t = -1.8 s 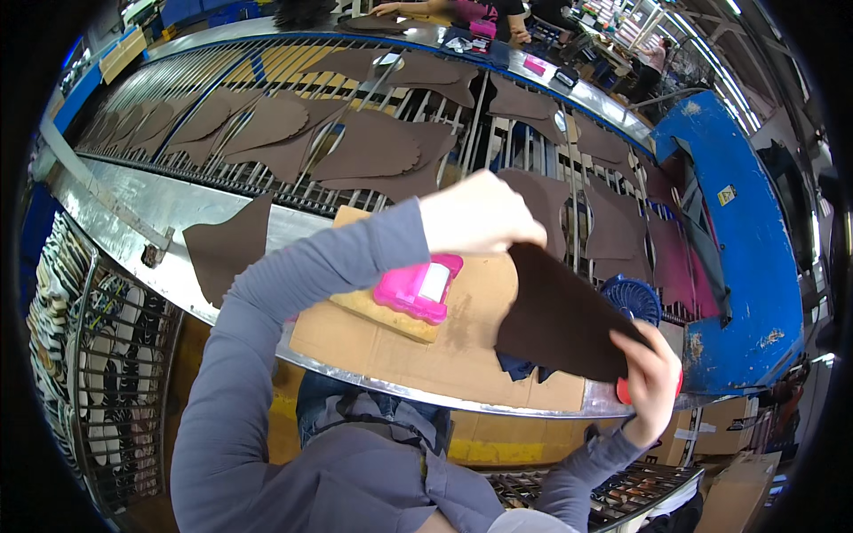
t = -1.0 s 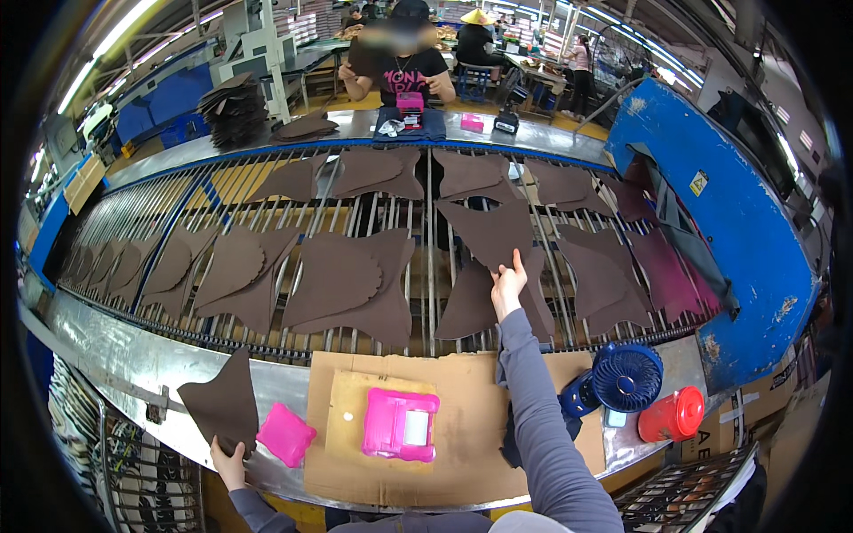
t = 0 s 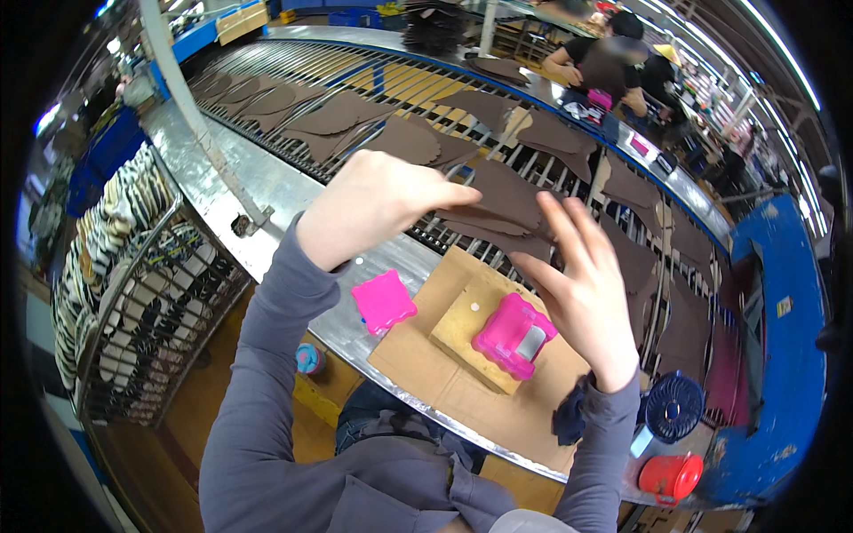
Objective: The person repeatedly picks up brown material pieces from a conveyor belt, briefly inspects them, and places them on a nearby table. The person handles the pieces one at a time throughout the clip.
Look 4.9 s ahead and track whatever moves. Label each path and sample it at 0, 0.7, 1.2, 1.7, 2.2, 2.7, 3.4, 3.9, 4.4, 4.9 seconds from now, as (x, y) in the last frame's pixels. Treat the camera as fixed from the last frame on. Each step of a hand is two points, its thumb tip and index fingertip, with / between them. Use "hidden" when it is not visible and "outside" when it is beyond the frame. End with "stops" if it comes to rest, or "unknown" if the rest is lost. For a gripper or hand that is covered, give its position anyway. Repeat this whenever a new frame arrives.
small brown scalloped piece: (482, 216) (518, 249) (513, 249) (569, 347) (618, 406) (670, 295) (616, 274) stops
large brown curved piece: (548, 252) (548, 252) (548, 252) (548, 252) (548, 252) (548, 252) (548, 252) (548, 252) (561, 253) (565, 266)
small brown scalloped piece: (507, 189) (507, 189) (507, 189) (507, 189) (507, 189) (507, 189) (517, 216) (519, 221) (533, 223) (541, 228)
left hand: (431, 202)/(463, 186) (423, 255)/(422, 246) (419, 255)/(416, 245) (497, 306)/(508, 300) (569, 362)/(568, 354) (560, 195)/(561, 187) (490, 219)/(475, 204) (498, 221)/(487, 209) (520, 226)/(517, 219) (518, 234)/(510, 221)
right hand: (563, 278)/(532, 256) (546, 335)/(535, 309) (542, 337)/(525, 313) (574, 395)/(562, 371) (607, 455)/(607, 436) (652, 345)/(680, 320) (599, 289)/(619, 289) (619, 310)/(634, 300) (618, 384)/(634, 373) (611, 418)/(623, 410)

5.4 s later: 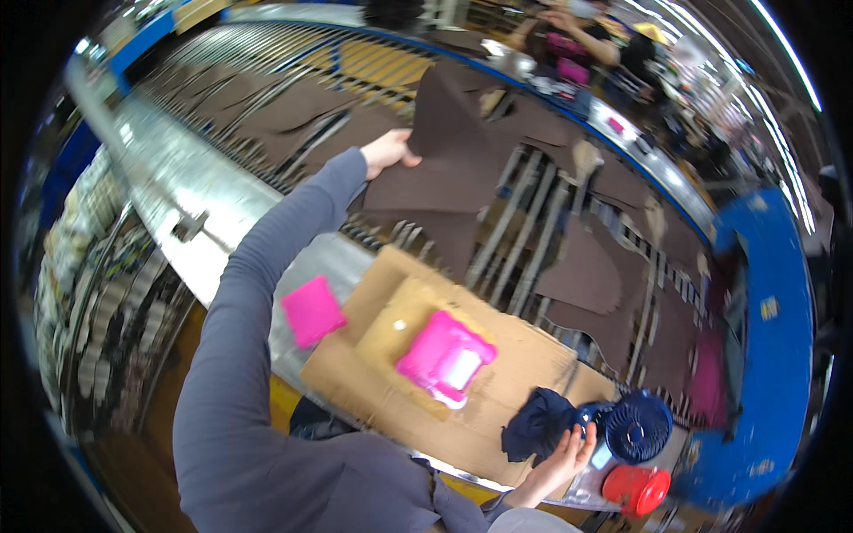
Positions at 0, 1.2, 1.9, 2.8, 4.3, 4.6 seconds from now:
large brown curved piece: (446, 233) (302, 289) (432, 275) (495, 385) (496, 247) (499, 250)
small brown scalloped piece: (440, 153) (262, 255) (248, 255) stops
left hand: (419, 163)/(430, 145) (218, 285)/(216, 264) (318, 245)/(330, 221) (414, 316)/(440, 319) (448, 227)/(449, 214) (281, 204)/(283, 189)
right hand: (579, 435)/(591, 426) (514, 430)/(520, 418) (486, 357)/(476, 341) (516, 413)/(511, 401) (538, 297)/(542, 284) (583, 355)/(585, 341)

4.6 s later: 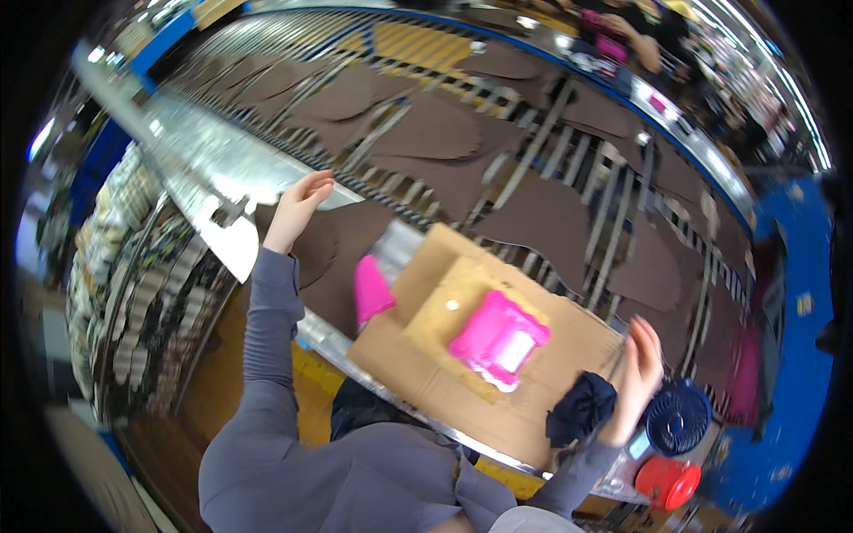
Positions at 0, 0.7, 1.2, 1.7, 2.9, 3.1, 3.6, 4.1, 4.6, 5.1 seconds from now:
small brown scalloped piece: (309, 247) (298, 236) (278, 203) (474, 259) (487, 255) (500, 244) (509, 261) (581, 371) (645, 417) (640, 196)
left hand: (327, 187)/(329, 172) (270, 259)/(263, 241) (299, 265)/(294, 233) (448, 338)/(454, 303) (375, 220)/(376, 199) (379, 213)/(380, 190) (390, 225)/(393, 203) (493, 310)/(503, 298) (588, 385)/(613, 380) (585, 188)/(587, 173)
right hand: (630, 339)/(632, 325) (562, 394)/(565, 380) (428, 380)/(422, 352) (484, 413)/(564, 355) (547, 354)/(526, 324) (545, 347)/(530, 322) (555, 359)/(539, 332) (568, 410)/(567, 398) (682, 472)/(691, 464) (689, 404)/(701, 384)

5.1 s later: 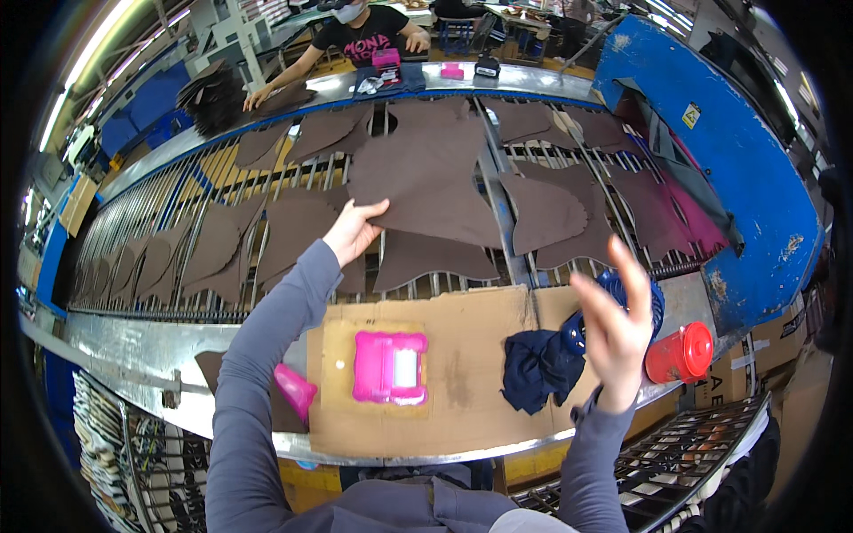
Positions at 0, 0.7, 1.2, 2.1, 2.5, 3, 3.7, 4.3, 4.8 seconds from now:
small brown scalloped piece: (424, 173) (452, 217) (463, 231) stops
large brown curved piece: (273, 393) (273, 393) (273, 393) (252, 380) (219, 390) (244, 394) (298, 402) (273, 332) (300, 336)
left hand: (386, 201)/(384, 187) (424, 234)/(422, 232) (277, 270)/(282, 253) (258, 407)/(234, 403) (212, 408)/(197, 402) (241, 413)/(224, 416) (264, 397)/(238, 372) (251, 364)/(250, 354) (273, 357)/(272, 348)
right hand: (590, 300)/(578, 278) (602, 374)/(598, 356) (601, 380)/(595, 366) unknown

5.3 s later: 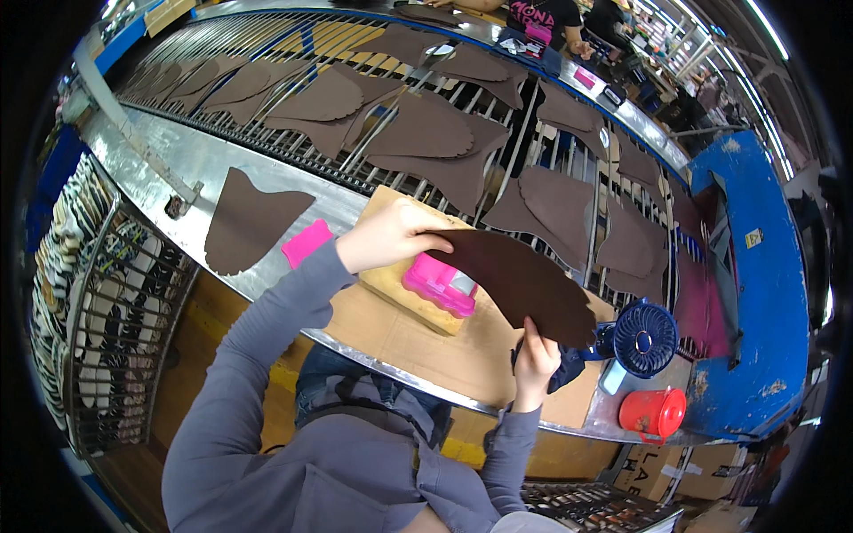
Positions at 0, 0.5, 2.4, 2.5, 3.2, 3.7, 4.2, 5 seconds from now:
large brown curved piece: (522, 282) (612, 339) hidden hidden (569, 179) stops
small brown scalloped piece: (248, 221) (248, 221) (264, 232) (265, 231) (366, 143) (452, 167) (418, 166) (537, 297)
left hand: (444, 247)/(454, 236) (544, 302)/(557, 300) (243, 250)/(212, 233) (244, 252)/(212, 235) (317, 100)/(354, 64) (349, 182)/(355, 170) (323, 186)/(327, 175) (442, 247)/(468, 241)
right hand: (530, 334)/(525, 319) (618, 390)/(621, 374) (629, 264)/(632, 245) (637, 276)/(640, 257) (463, 197)/(430, 171) (494, 265)/(483, 238) (476, 268)/(452, 241) (531, 341)/(522, 323)

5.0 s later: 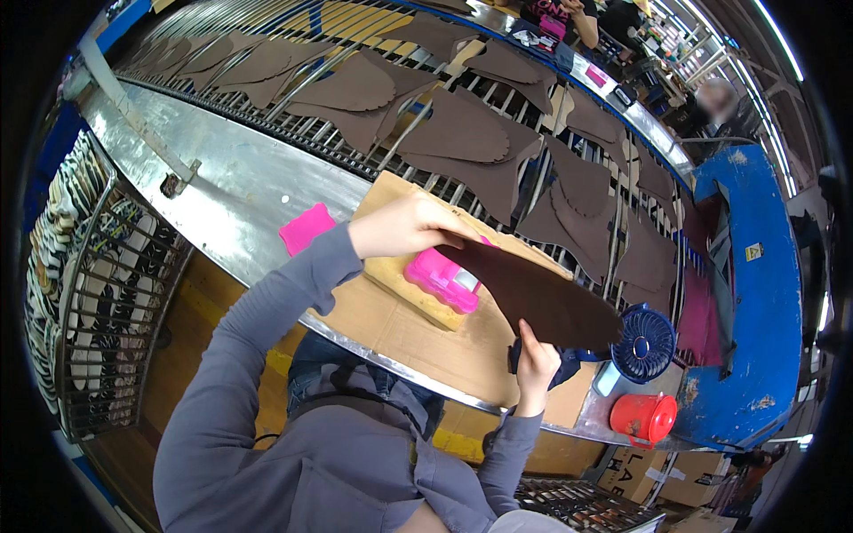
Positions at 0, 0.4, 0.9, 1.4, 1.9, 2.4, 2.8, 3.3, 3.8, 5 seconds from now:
small brown scalloped piece: (540, 296) (594, 354) (659, 241) (630, 210) (627, 216) (628, 217) (600, 192) (567, 195) (576, 196) (576, 196)
stack of brown scalloped pieces: (460, 131) (460, 131) (460, 131) (480, 147) (491, 153) (500, 157) (487, 128) (245, 115) (221, 214) (206, 199)
large brown curved piece: (493, 184) (493, 184) (493, 184) (492, 202) (495, 203) (508, 209) (491, 188) (295, 172) (271, 245) (443, 148)
left hand: (447, 239)/(474, 235) (525, 299)/(542, 303) (505, 152)/(504, 143) (455, 167)/(440, 139) (475, 158)/(451, 134) (476, 157)/(478, 133) (463, 130)/(466, 115) (218, 139)/(219, 125) (205, 235)/(188, 221) (304, 163)/(307, 139)
right hand: (529, 339)/(522, 321) (595, 392)/(596, 378) (649, 309)/(669, 291) (616, 275)/(635, 265) (616, 283)/(635, 274) (613, 270)/(632, 264) (590, 227)/(606, 221) (574, 229)/(586, 224) (629, 280)/(637, 267) (488, 252)/(475, 225)

